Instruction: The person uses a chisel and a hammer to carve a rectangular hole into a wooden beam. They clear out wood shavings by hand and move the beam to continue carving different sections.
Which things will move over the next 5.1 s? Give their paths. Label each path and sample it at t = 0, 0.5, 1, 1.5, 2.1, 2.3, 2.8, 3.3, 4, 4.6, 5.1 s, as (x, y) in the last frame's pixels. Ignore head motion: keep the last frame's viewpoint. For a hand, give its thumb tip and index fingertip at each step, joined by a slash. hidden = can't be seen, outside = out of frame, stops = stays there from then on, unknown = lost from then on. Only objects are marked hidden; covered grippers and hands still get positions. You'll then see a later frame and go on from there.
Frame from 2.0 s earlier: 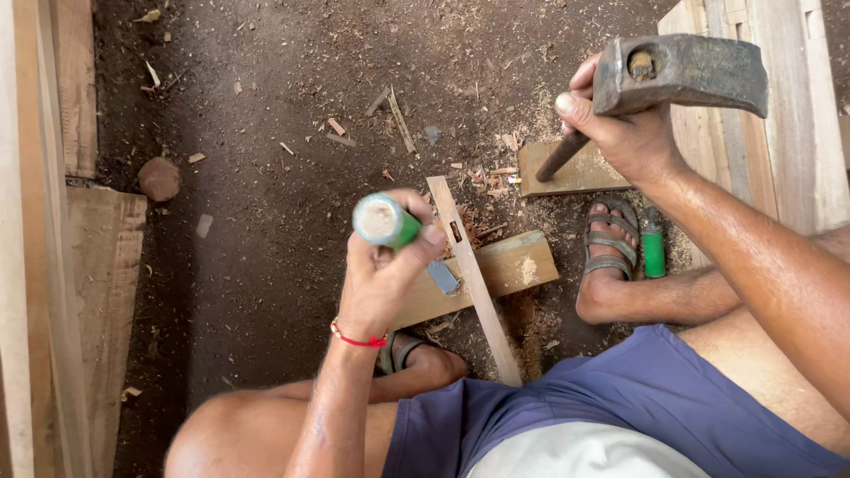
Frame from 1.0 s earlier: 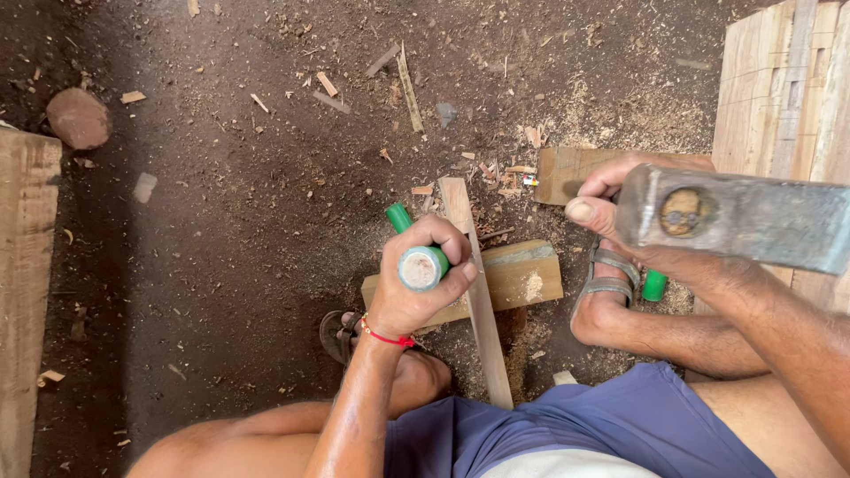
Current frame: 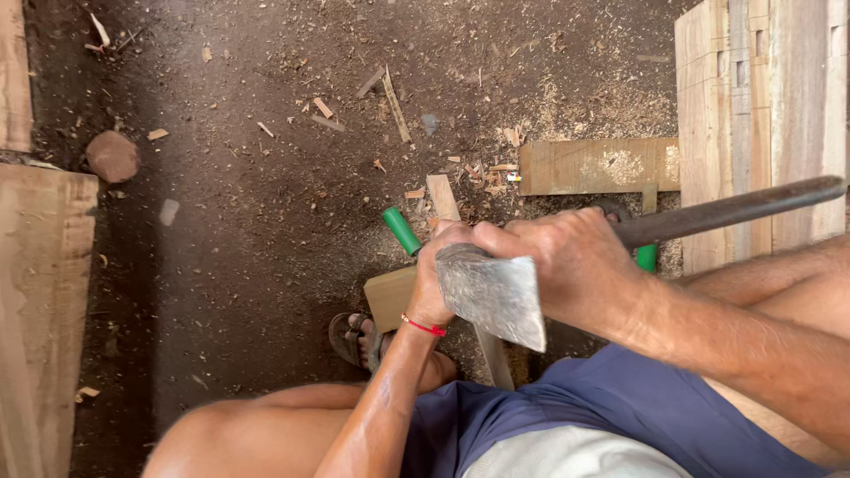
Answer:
adze-style hammer with dark handle: (494, 289) (493, 276) (696, 209) (675, 162) (654, 266) (544, 282) (524, 269) (831, 161) outside outside (621, 281)
narrow chisel with green handle: (425, 246) (403, 234) (378, 220) (406, 214) (470, 251) (465, 263) (445, 233) (425, 247) (508, 249) (529, 231) (483, 229)
left hand: (497, 267)/(486, 242) (493, 256)/(486, 242) (430, 207)/(396, 199) (453, 208)/(424, 204) (502, 257)/(483, 242) (508, 270)/(498, 248) (476, 247)/(474, 219) (466, 253)/(436, 214) (524, 272)/(536, 238) (523, 262)/(555, 226) (527, 266)/(522, 226)
right hand: (481, 271)/(482, 235) (497, 265)/(509, 248) (578, 239)/(590, 206) (572, 217)/(581, 187) (541, 276)/(554, 216) (514, 280)/(527, 245) (541, 260)/(535, 238) (620, 243)/(632, 212) (639, 236)/(661, 210) (646, 207)/(672, 178) (533, 276)/(540, 259)

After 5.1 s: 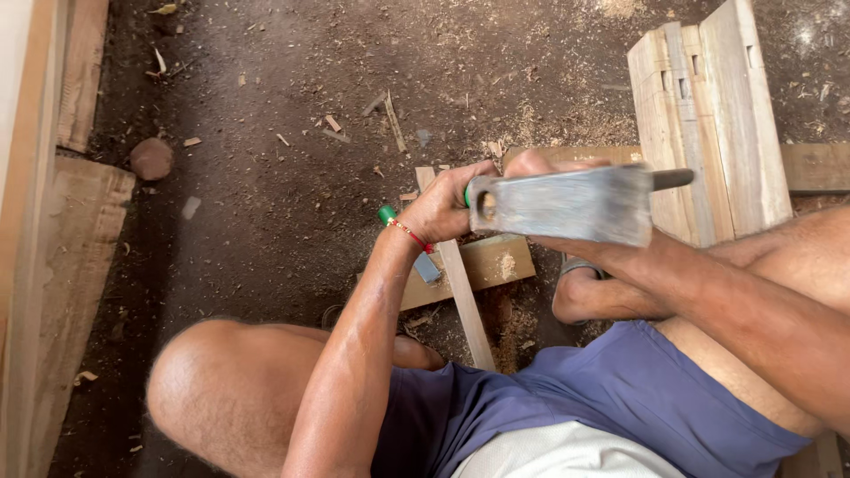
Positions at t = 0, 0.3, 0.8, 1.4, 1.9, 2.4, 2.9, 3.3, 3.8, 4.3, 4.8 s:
adze-style hammer with dark handle: (564, 204) (553, 200) (507, 194) (598, 154) (618, 87) (589, 90) (529, 172) (485, 204) (443, 209) (434, 216) (438, 208)
narrow chisel with green handle: (469, 195) (458, 200) (442, 191) (416, 177) (399, 224) (403, 226) (405, 232) hidden hidden hidden hidden
left hand: (504, 224)/(499, 193) (492, 224)/(488, 176) (486, 219)/(478, 178) (434, 178)/(418, 157) (395, 234)/(367, 219) (400, 242)/(377, 227) (440, 232)/(419, 218) (465, 203)/(448, 187) (457, 199)/(443, 181) (445, 197)/(437, 187) (444, 201)/(431, 187)
right hand: (501, 208)/(505, 191) (489, 219)/(488, 200) (486, 199)/(496, 189) (505, 182)/(511, 153) (516, 162)/(522, 134) (508, 167)/(512, 135) (471, 211)/(461, 189) (477, 221)/(456, 206) (479, 212)/(461, 182) (465, 204)/(460, 196) (458, 204)/(463, 191)

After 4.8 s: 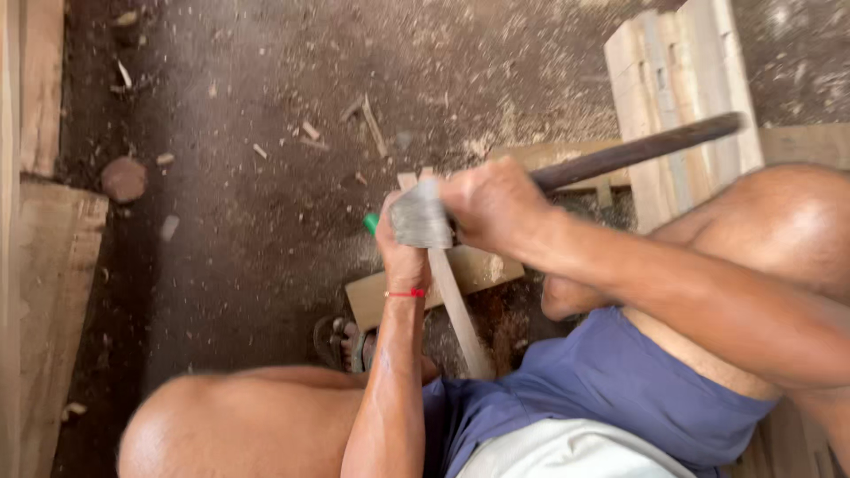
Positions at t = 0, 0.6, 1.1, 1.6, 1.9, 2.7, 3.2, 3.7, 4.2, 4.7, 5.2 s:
adze-style hammer with dark handle: (425, 215) (444, 198) (484, 204) (529, 166) (613, 124) (689, 83) (665, 85) (609, 104) (590, 115) (568, 135) (499, 221)
narrow chisel with green handle: hidden hidden hidden (426, 202) (423, 168) (477, 187) stops
wide chisel with green handle: (373, 224) (373, 224) (373, 224) (373, 224) (373, 224) (407, 263) (412, 239) (416, 211) (445, 198) (446, 215) hidden
left hand: (431, 207)/(419, 193) (453, 210)/(439, 183) (471, 216)/(458, 188) (451, 210)/(445, 190) (439, 140)/(409, 124) (405, 231)/(375, 223) (399, 194)/(400, 183) (443, 210)/(422, 181) (474, 218)/(466, 188) (455, 238)/(464, 214) (473, 243)/(473, 214)
right hand: (444, 210)/(448, 198) (466, 205)/(464, 188) (462, 200)/(484, 192) (479, 163)/(484, 168) (510, 130)/(535, 125) (602, 95)/(619, 91) (598, 99)/(609, 95) (518, 130)/(530, 131) (504, 179)/(518, 166) (498, 196)/(505, 171) (472, 224)/(476, 204)

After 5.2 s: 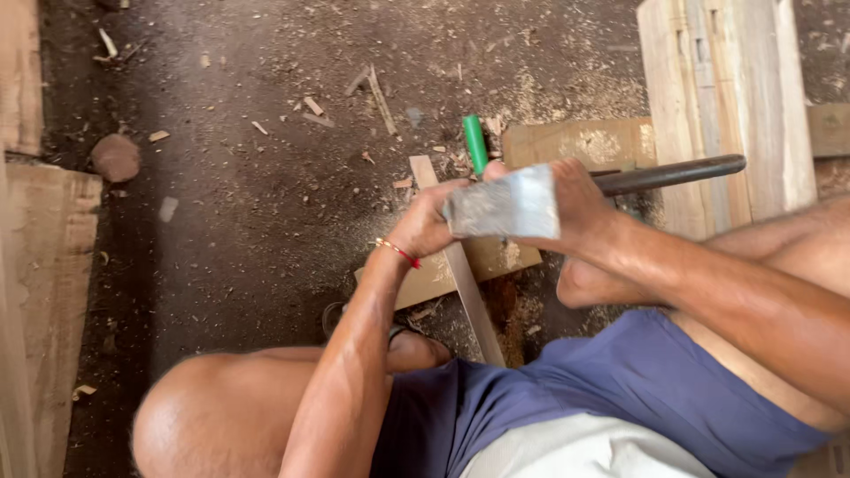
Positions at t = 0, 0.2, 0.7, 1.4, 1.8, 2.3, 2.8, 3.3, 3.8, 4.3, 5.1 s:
adze-style hammer with dark handle: (511, 206) (491, 205) (505, 214) (632, 100) (607, 95) (500, 194) (514, 199) (595, 108) (583, 82) (497, 180) (459, 192)
wide chisel with green handle: hidden hidden hidden (426, 164) (441, 174) (436, 184) (435, 163) (433, 137) (422, 173) hidden hidden
left hand: (483, 227)/(482, 195) (491, 227)/(488, 198) (477, 229)/(474, 203) (474, 183)/(451, 168) (467, 205)/(461, 185) (479, 211)/(472, 194) (479, 228)/(469, 212) (457, 184)/(445, 132) (461, 192)/(447, 180) (479, 214)/(466, 191) (477, 228)/(470, 192)
right hand: (482, 209)/(486, 188) (487, 204)/(496, 183) (478, 209)/(477, 184) (524, 176)/(542, 171) (538, 190)/(525, 163) (491, 207)/(497, 178) (483, 200)/(496, 216) (542, 184)/(504, 156) (528, 177)/(506, 151) (482, 187)/(485, 172) (466, 201)/(460, 187)

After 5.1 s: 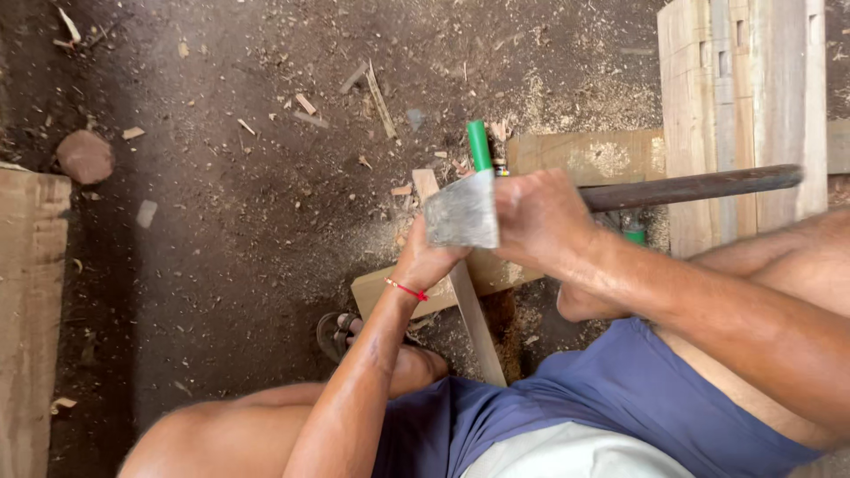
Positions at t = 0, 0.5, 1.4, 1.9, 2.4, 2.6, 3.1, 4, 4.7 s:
adze-style hammer with dark handle: (467, 212) (492, 219) (592, 127) (562, 177) (492, 263) (508, 259) (463, 222) (694, 96) (675, 86)
wide chisel with green handle: hidden (441, 233) (420, 246) (427, 240) (444, 232) hidden hidden (392, 236) (404, 246)
left hand: (482, 244)/(476, 205) (472, 241)/(466, 208) (442, 260)/(435, 242) (449, 252)/(444, 232) (482, 237)/(467, 226) (479, 235)/(467, 226) (462, 222)/(454, 204) (388, 200)/(352, 188) (401, 232)/(369, 205)
right hand: (474, 222)/(468, 207) (481, 234)/(479, 209) (505, 209)/(511, 165) (500, 235)/(493, 198) (468, 258)/(492, 231) (480, 257)/(502, 231) (459, 223)/(470, 212) (600, 102)/(623, 97) (616, 97)/(639, 93)

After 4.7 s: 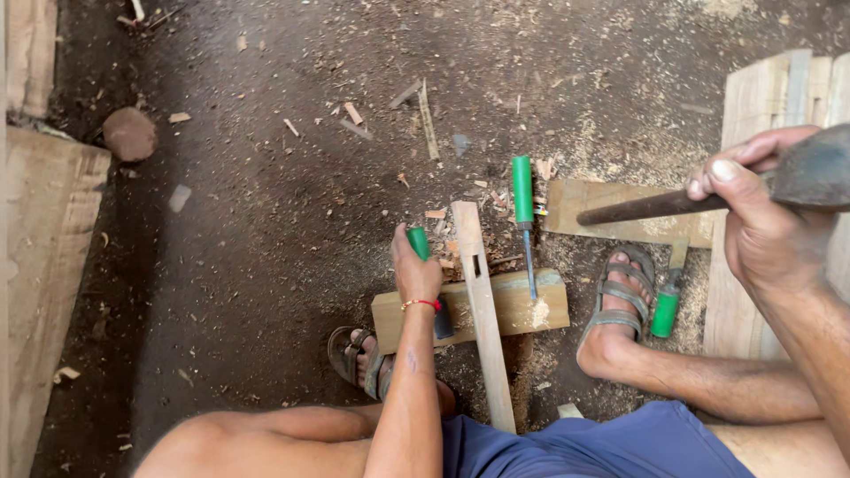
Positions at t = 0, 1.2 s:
adze-style hammer with dark handle: (797, 175) (616, 207)
wide chisel with green handle: (429, 272) (431, 324)
left hand: (429, 257)/(400, 224) (428, 247)/(429, 211)
right hand: (720, 173)/(748, 173) (621, 235)/(631, 215)

